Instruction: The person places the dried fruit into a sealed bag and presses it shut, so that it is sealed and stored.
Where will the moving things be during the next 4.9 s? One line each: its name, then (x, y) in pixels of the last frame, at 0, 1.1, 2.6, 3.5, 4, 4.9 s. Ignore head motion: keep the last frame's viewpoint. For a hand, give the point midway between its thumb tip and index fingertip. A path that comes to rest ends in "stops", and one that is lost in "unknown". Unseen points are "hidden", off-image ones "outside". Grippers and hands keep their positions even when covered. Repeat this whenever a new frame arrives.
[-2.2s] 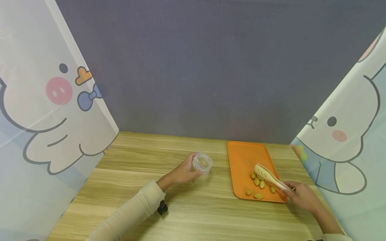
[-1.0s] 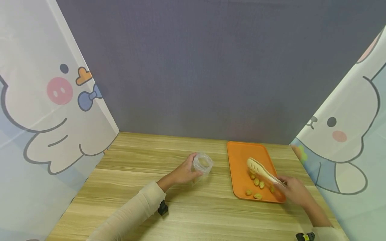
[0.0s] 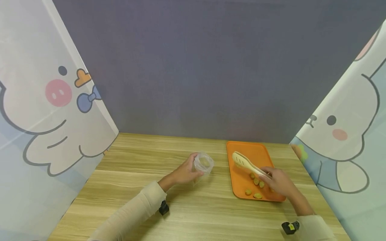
cream slotted tongs: (250, 165) (230, 159) (226, 160) (243, 165) (252, 169) (262, 174)
right hand: (261, 176) (241, 170) (235, 170) (254, 177) (263, 179) (274, 186)

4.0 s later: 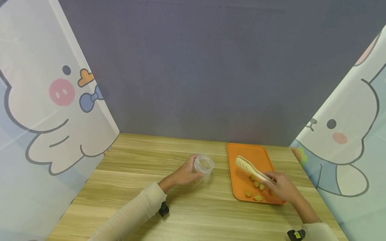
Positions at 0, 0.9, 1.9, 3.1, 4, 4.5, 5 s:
cream slotted tongs: (253, 171) (262, 177) (261, 178) (260, 176) (255, 172) (249, 169) (242, 165)
yellow-green dried fruit: (253, 178) (253, 178) (253, 178) (249, 175) (244, 170) (239, 168) hidden
right hand: (264, 181) (274, 188) (274, 191) (272, 189) (267, 183) (260, 179) (254, 176)

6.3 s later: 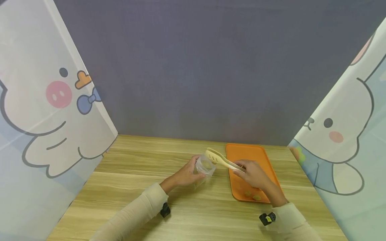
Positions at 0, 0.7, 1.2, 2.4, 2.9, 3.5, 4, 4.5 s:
cream slotted tongs: (223, 161) (219, 160) (228, 162) (249, 175) (254, 184) (256, 190) stops
right hand: (233, 171) (229, 171) (238, 173) (262, 188) (268, 196) (270, 202) stops

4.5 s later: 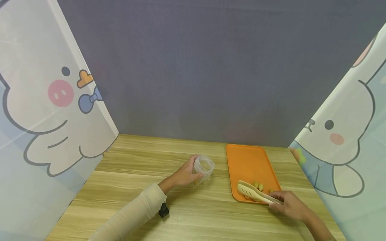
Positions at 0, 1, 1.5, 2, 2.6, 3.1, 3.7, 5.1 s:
cream slotted tongs: (256, 193) (254, 186) (251, 178) (247, 171) (236, 163) (227, 160) (222, 161) (246, 169)
yellow-green dried fruit: (247, 197) (245, 189) (241, 181) (236, 174) (225, 165) (216, 162) hidden hidden
right hand: (271, 206) (268, 198) (263, 190) (258, 182) (246, 174) (237, 171) (231, 171) (257, 180)

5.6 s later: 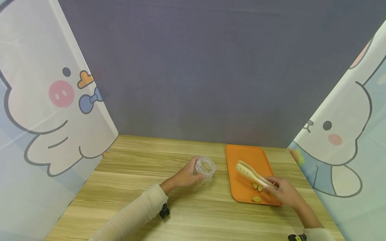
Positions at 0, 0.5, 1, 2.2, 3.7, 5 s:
cream slotted tongs: (254, 175) (261, 180) (263, 184) (262, 185) (256, 176) (231, 162)
yellow-green dried fruit: (255, 185) (255, 185) (255, 185) hidden (246, 177) hidden
right hand: (265, 187) (272, 193) (276, 197) (275, 198) (268, 187) (241, 174)

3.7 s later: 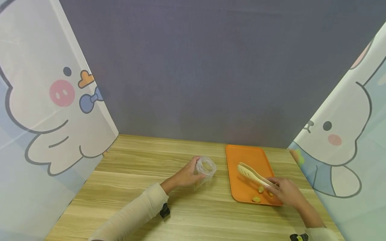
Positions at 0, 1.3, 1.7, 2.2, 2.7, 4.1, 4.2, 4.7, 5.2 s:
cream slotted tongs: (256, 176) (231, 162) (224, 161) (221, 161) (224, 162) (251, 171) (253, 172) (263, 177) (266, 182)
right hand: (267, 187) (241, 174) (234, 173) (230, 172) (233, 173) (263, 183) (265, 184) (276, 188) (280, 194)

